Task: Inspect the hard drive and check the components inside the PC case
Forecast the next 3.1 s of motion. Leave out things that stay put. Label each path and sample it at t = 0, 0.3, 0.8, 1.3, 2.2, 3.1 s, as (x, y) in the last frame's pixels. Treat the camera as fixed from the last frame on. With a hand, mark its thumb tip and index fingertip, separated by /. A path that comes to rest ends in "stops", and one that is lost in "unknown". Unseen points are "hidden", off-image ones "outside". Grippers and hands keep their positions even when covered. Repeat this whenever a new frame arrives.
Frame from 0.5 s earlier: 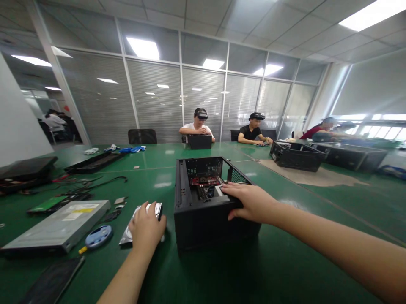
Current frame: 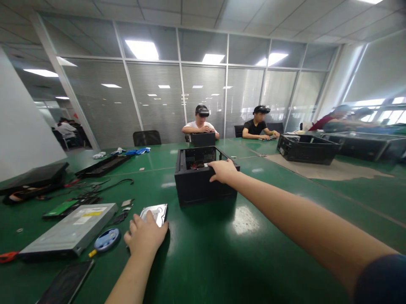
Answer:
3.5-inch hard drive: (151, 221) (151, 223) (161, 222) (196, 220) (205, 223) (205, 225)
left hand: (165, 218)/(150, 213) (165, 221)/(150, 215) (171, 224)/(153, 209) (193, 221)/(199, 212) (200, 226)/(203, 219) (201, 225)/(203, 218)
right hand: (211, 181)/(209, 168) (208, 173)/(210, 162) (211, 193)/(211, 175) (212, 228)/(208, 213) (215, 222)/(212, 216) (214, 225)/(212, 216)

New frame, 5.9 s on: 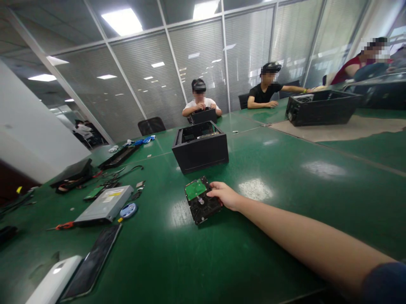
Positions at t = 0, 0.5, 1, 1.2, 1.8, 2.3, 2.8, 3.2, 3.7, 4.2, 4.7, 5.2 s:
3.5-inch hard drive: (202, 199) (203, 199) (203, 200) (203, 195) (201, 193) (199, 195) (196, 196) (188, 211) (189, 209) (188, 206) (188, 205) (193, 206)
right hand: (208, 195)/(207, 191) (208, 194)/(207, 191) (208, 194)/(207, 190) (208, 192)/(207, 188) (207, 191)/(206, 186) (206, 191)/(204, 186) (204, 194)/(202, 189) (201, 244)/(190, 194) (202, 236)/(185, 208) (202, 221)/(186, 219) (199, 229)/(201, 183) (200, 238)/(202, 183)

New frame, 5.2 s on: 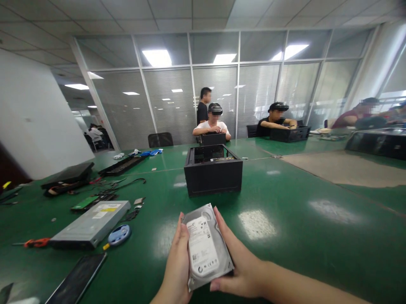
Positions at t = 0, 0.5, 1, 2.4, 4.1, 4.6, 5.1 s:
3.5-inch hard drive: (206, 245) (204, 252) (198, 260) (201, 267) (208, 272) (169, 223) (162, 227)
left hand: (193, 227)/(183, 216) (192, 238)/(189, 218) (185, 243)/(197, 222) (180, 232)/(210, 220) (208, 288)/(215, 238) (181, 233)/(166, 203) (178, 230)/(160, 211)
right hand: (214, 301)/(220, 215) (211, 292)/(200, 262) (216, 301)/(201, 274) outside/(207, 244) outside/(209, 251) (220, 255)/(218, 214) (223, 252)/(213, 218)

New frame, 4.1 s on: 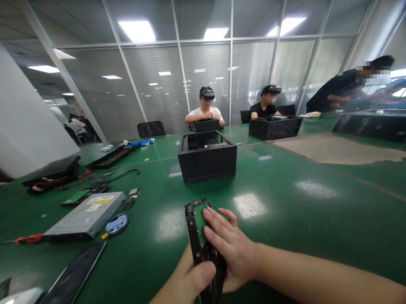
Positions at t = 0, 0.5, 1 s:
3.5-inch hard drive: (204, 249) (164, 210) (158, 215)
left hand: (205, 263)/(210, 219) (178, 218)/(160, 191) (174, 216)/(154, 200)
right hand: (212, 288)/(205, 231) (215, 234)/(213, 198) (218, 231)/(208, 202)

